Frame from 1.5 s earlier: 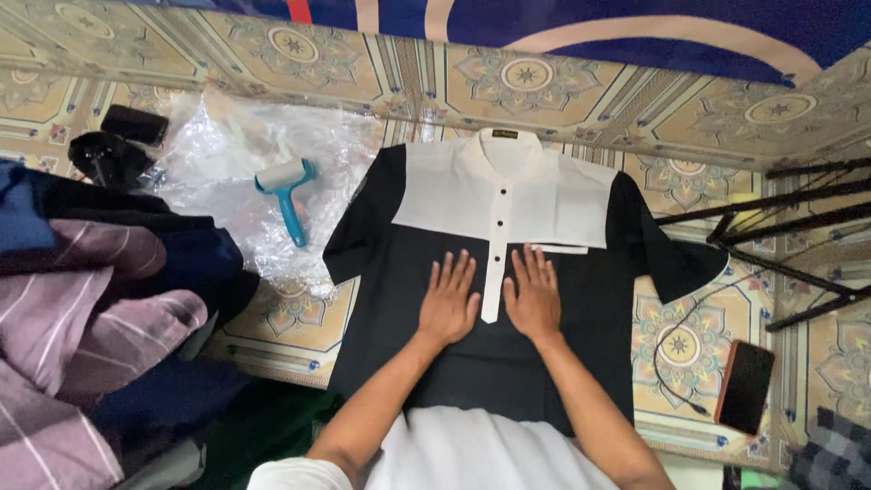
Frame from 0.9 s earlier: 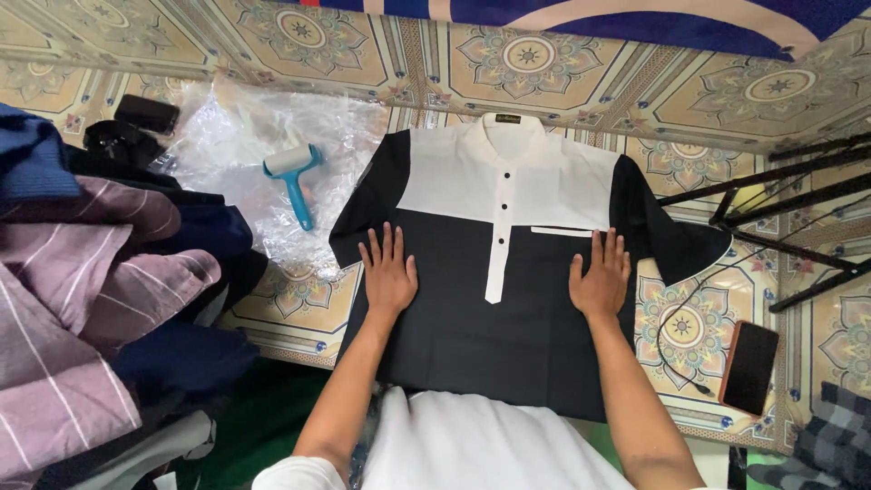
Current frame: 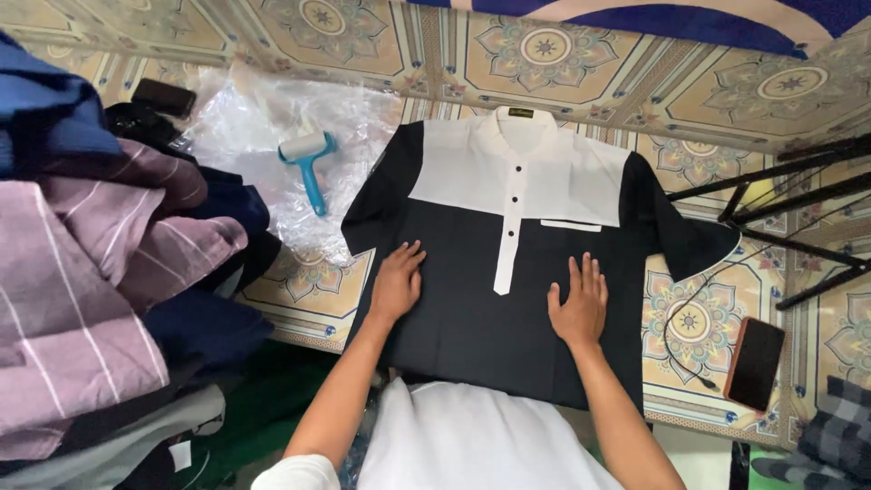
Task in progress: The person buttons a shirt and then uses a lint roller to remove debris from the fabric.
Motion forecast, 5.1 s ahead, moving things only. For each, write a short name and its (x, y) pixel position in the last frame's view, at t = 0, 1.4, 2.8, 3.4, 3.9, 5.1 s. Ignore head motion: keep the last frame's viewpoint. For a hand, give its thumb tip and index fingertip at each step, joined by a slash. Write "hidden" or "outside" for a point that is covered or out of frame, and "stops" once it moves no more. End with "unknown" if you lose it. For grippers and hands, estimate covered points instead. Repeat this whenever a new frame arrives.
blue lint roller: (306, 162) (486, 219) (483, 218) (485, 218) (481, 220) (491, 172)
black and white short-sleeved shirt: (508, 259) (508, 259) (505, 249) (508, 251) (504, 254) (500, 233)
left hand: (415, 271)/(427, 253) (404, 240)/(393, 221) (308, 189)/(319, 184) (348, 185)/(325, 187) (305, 174)/(304, 179) (449, 197)/(437, 168)
right hand: (555, 287)/(571, 260) (475, 226)/(475, 228) (472, 233)/(470, 234) (473, 230)/(471, 232) (471, 231)/(469, 232) (490, 180)/(498, 179)

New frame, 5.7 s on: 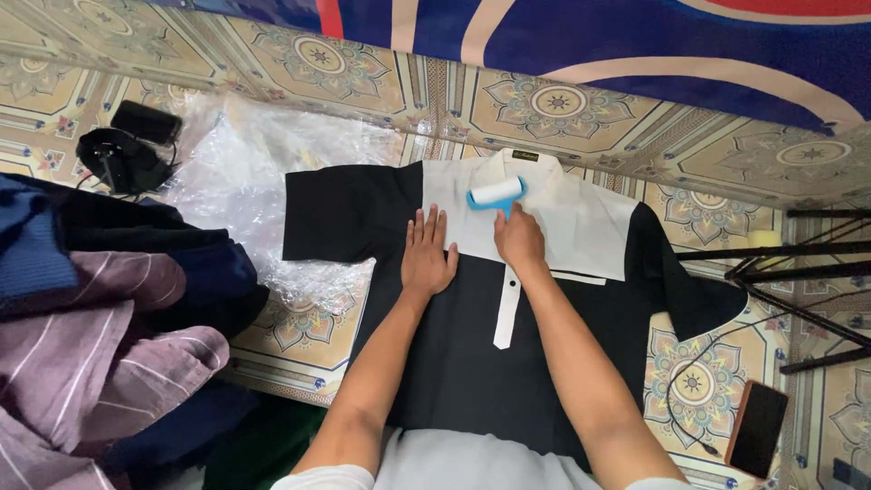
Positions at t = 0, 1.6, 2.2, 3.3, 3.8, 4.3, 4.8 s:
blue lint roller: (501, 203) (550, 208) (488, 170) (454, 227) (400, 178) (387, 213) (359, 190)
left hand: (456, 244)/(444, 213) (457, 244)/(445, 212) (419, 232)/(407, 204) (380, 261)/(356, 236) (383, 263)/(355, 241) (378, 261)/(345, 242) (374, 266)/(341, 245)
right hand: (502, 212)/(516, 211) (550, 217)/(559, 222) (492, 180)/(499, 185) (459, 230)/(474, 234) (405, 187)/(418, 191) (391, 222)/(407, 218) (370, 204)/(380, 195)

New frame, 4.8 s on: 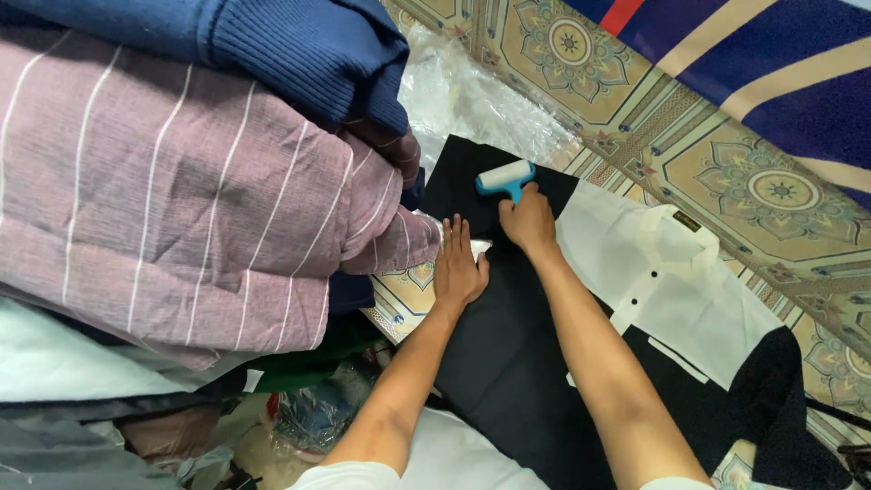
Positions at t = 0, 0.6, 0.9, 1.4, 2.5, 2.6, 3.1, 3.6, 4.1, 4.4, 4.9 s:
blue lint roller: (510, 184) (474, 160) (480, 191) (448, 171) (583, 232) (609, 255) (560, 219) (636, 305) (553, 286) (527, 278) (575, 368)
right hand: (515, 201)/(524, 198) (481, 183)/(487, 178) (494, 206)/(500, 199) (456, 194)/(463, 184) (606, 249)/(608, 233) (634, 273)/(635, 257) (578, 245)/(582, 228) (660, 327)/(663, 310) (572, 312)/(575, 294) (545, 299)/(547, 283) (596, 395)/(597, 373)

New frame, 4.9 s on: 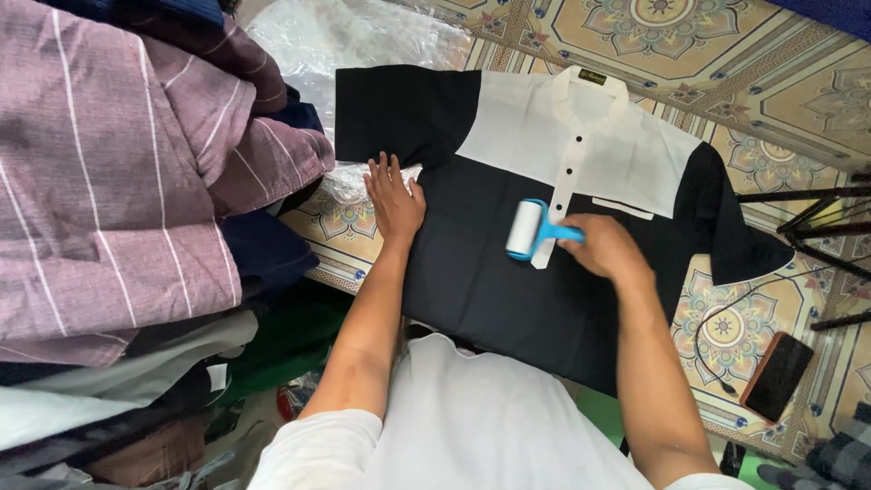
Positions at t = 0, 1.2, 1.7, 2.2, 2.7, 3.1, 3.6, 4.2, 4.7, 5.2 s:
blue lint roller: (539, 231) (492, 249) (443, 238) (538, 283) (447, 277) (444, 281) (465, 303) (452, 313) (436, 314) (465, 319)
left hand: (411, 180)/(394, 156) (399, 182)/(397, 159) (414, 188)/(402, 162) (421, 196)/(406, 164) (420, 195)/(404, 164) (421, 194)/(404, 165) stops
right hand: (564, 244)/(560, 228) (516, 269)/(510, 252) (466, 260)/(462, 242) (564, 303)/(557, 284) (471, 296)/(464, 277) (469, 302)/(463, 285) (486, 322)/(482, 307) (473, 328)/(477, 324) (452, 330)/(459, 325) (486, 333)/(489, 326)

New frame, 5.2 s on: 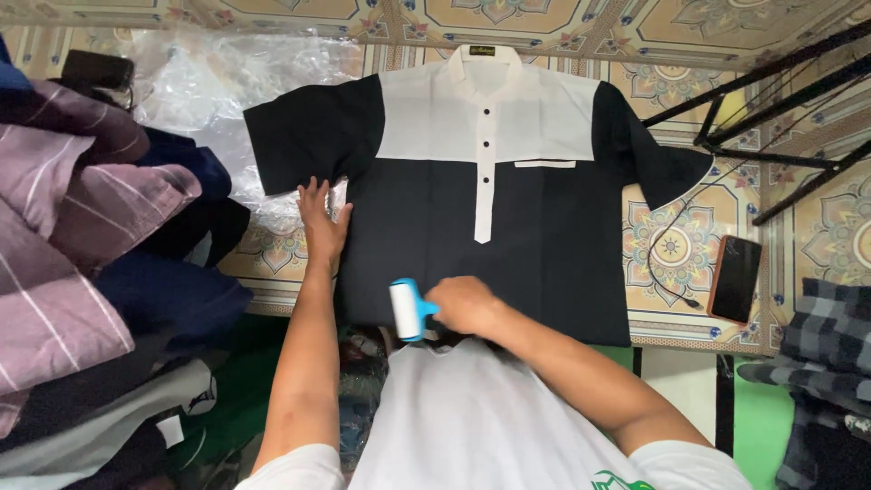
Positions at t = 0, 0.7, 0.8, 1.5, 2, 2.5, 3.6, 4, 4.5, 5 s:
blue lint roller: (415, 309) (488, 283) (478, 285) (623, 312) (504, 282) (592, 249) (595, 234) (499, 211) (609, 219) (523, 195)
left hand: (353, 206)/(328, 181) (377, 201)/(373, 172) (409, 204)/(410, 174) (448, 209)/(445, 182) (448, 207)/(447, 182) (449, 206)/(446, 181) (454, 187)/(450, 159) (459, 186)/(455, 157) stops
right hand: (438, 316)/(441, 308) (517, 300)/(508, 284) (500, 295)/(495, 284) (636, 325)/(637, 314) (522, 289)/(518, 278) (605, 261)/(606, 252) (611, 246)/(611, 237) (518, 221)/(512, 209) (626, 228)/(626, 221) (542, 204)/(537, 194)

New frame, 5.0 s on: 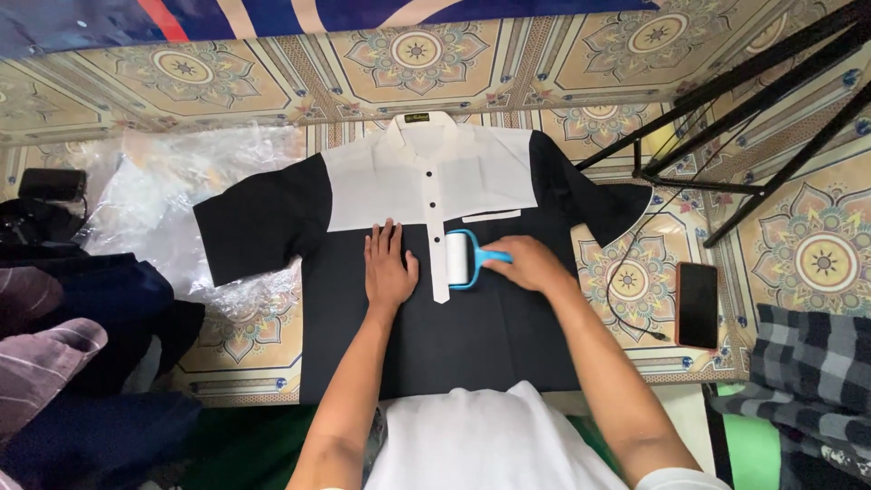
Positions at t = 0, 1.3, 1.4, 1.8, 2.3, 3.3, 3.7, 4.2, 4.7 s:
blue lint roller: (471, 259) (482, 221) (512, 216) (525, 204) (482, 198) (503, 174) (496, 164) (507, 160) (474, 149)
right hand: (489, 266)/(485, 255) (499, 224)/(497, 214) (530, 222)/(529, 212) (538, 206)/(539, 195) (501, 198)/(498, 190) (518, 175)/(520, 165) (509, 164)/(512, 153) (521, 161)/(523, 149) (490, 149)/(490, 141)

